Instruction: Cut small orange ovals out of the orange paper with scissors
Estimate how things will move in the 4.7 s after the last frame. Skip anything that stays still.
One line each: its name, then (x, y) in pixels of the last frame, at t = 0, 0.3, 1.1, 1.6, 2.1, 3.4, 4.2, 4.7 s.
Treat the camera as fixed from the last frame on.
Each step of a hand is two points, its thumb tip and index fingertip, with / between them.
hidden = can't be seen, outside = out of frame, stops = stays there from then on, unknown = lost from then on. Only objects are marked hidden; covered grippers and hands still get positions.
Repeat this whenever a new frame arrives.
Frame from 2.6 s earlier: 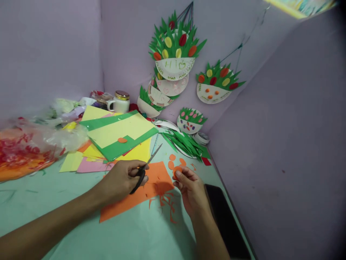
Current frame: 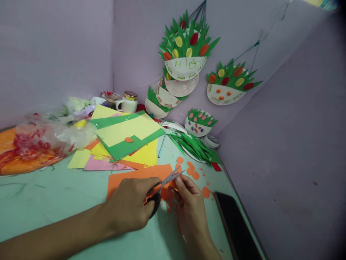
black-handled scissors: (162, 186) (161, 186) (161, 186) (160, 185) (155, 186) (155, 187) (152, 168) (154, 170)
small orange paper oval: (172, 183) (172, 184) (172, 184) (173, 184) (178, 183) (182, 183) (184, 178) (179, 183)
left hand: (154, 197)/(158, 198) (153, 198)/(157, 198) (151, 197)/(151, 201) (148, 197)/(148, 202) (144, 194)/(146, 199) (141, 195)/(141, 198) (157, 181)/(154, 174) (157, 187)/(155, 177)
right hand: (176, 177)/(175, 177) (176, 177)/(175, 177) (175, 176)/(174, 176) (175, 176)/(173, 177) (176, 180)/(175, 182) (180, 182)/(180, 184) (186, 174)/(187, 175) (178, 178)/(182, 179)

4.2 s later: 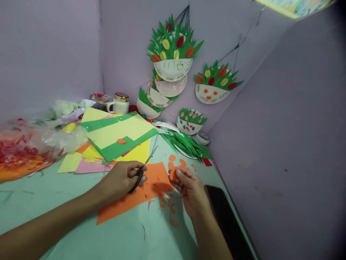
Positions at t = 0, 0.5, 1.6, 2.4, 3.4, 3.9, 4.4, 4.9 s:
black-handled scissors: (144, 166) (145, 169) (149, 180) (148, 181) (139, 163) (138, 156) (134, 158) (137, 158)
small orange paper oval: (174, 174) (169, 178) (162, 181) (162, 180) (165, 175) (215, 168) (202, 177) (192, 185)
left hand: (148, 178)/(146, 173) (148, 184)/(147, 175) (140, 194)/(146, 191) (137, 193)/(146, 189) (144, 174)/(144, 167) (138, 168)/(137, 156) (130, 168)/(134, 160) (126, 170)/(134, 163)
right hand: (176, 170)/(177, 171) (168, 174)/(172, 175) (162, 176)/(163, 176) (163, 175)/(162, 175) (165, 174)/(168, 171) (215, 167)/(215, 167) (199, 186)/(197, 185) (192, 183)/(192, 185)

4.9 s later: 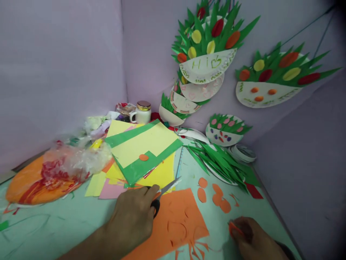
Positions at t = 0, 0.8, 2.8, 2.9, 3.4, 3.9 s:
black-handled scissors: (161, 194) (162, 209) (150, 155) (159, 155) (155, 158) (155, 158)
orange paper sheet: (167, 224) (167, 224) (156, 161) (161, 163) stops
small orange paper oval: (234, 228) (220, 226) (285, 237) (297, 239) (320, 248) (330, 255)
small orange paper oval: (234, 228) (222, 226) (291, 240) (304, 244) (332, 255) outside
left hand: (148, 204)/(158, 192) (147, 212)/(156, 201) (144, 148)/(145, 144) (158, 154)/(159, 149) (214, 194)/(215, 182) (237, 205)/(233, 191)
right hand: (234, 226)/(234, 227) (219, 226)/(218, 229) (269, 222)/(269, 226) (283, 226)/(281, 229) (311, 236)/(306, 239) (322, 239)/(317, 244)

